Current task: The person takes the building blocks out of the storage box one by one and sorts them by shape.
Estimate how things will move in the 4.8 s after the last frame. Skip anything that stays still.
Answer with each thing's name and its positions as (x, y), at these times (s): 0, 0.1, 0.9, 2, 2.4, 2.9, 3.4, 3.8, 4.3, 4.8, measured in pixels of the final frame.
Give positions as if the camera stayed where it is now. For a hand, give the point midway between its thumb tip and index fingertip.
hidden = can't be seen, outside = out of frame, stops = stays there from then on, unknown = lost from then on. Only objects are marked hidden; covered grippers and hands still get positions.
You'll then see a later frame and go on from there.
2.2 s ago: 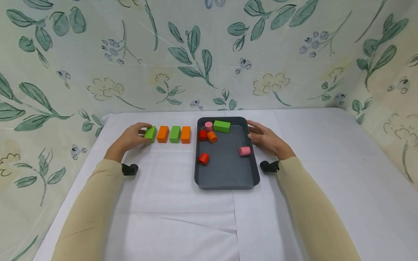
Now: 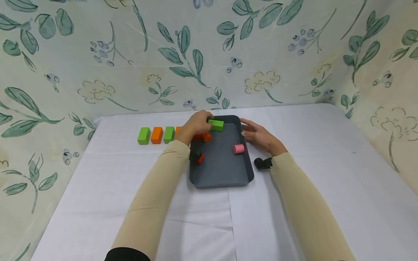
green rectangular block: (216, 125) (216, 125) (216, 126) (220, 127) (220, 130) (220, 126) (205, 113) (170, 105) (140, 118) (123, 122)
left hand: (216, 121) (216, 121) (214, 122) (222, 128) (223, 129) (224, 124) (209, 112) (173, 106) (143, 118) (126, 121)

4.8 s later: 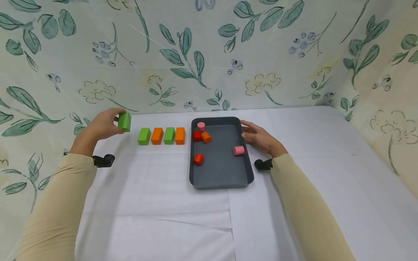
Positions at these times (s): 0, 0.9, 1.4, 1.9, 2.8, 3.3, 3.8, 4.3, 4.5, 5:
green rectangular block: (124, 122) (131, 134) stops
left hand: (127, 122) (133, 134) (136, 136) (137, 134) (179, 124) (222, 136) (238, 146) (242, 152) (241, 151) (241, 147)

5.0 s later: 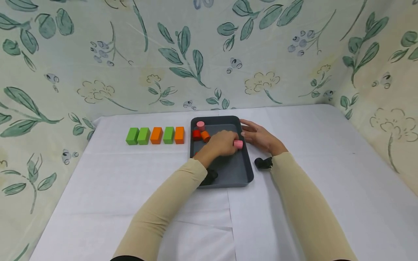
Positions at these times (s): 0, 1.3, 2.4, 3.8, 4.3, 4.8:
pink cylinder block: (238, 144) (231, 129) (209, 124) (172, 150) (175, 150) (176, 150)
left hand: (240, 146) (237, 128) (213, 123) (178, 150) (180, 150) (181, 150)

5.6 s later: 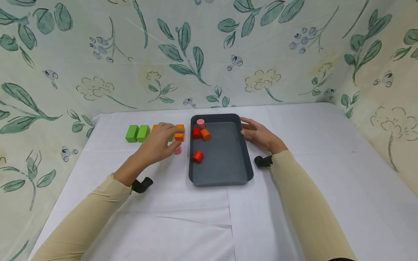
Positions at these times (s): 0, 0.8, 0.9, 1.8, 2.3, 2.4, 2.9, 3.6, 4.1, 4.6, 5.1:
red cylinder block: (198, 157) (199, 156) (199, 156) (202, 153) (198, 144) (196, 144) (178, 143) (150, 143) (158, 145) (164, 146) (165, 148)
left hand: (185, 139) (205, 153) (203, 155) (206, 155) (203, 145) (201, 145) (183, 145) (155, 144) (162, 146) (168, 146) (170, 148)

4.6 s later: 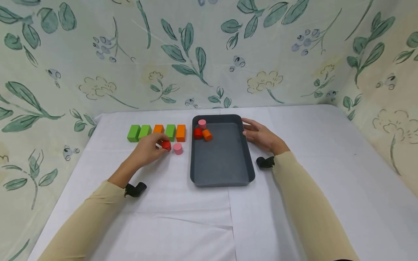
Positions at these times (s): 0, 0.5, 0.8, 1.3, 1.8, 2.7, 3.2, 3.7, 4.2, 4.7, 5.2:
left hand: (170, 146) (171, 148) (172, 148) (172, 148) (168, 137) (206, 125) (211, 132) (211, 138) (213, 138) (219, 129) (212, 128)

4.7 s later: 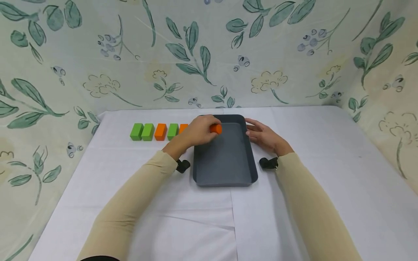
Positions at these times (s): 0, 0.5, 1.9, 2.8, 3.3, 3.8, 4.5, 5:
orange cylinder block: (216, 129) (209, 128) (146, 143) (156, 146) stops
left hand: (222, 129) (216, 128) (151, 142) (160, 147) (160, 147) (157, 137) (191, 123) (209, 119)

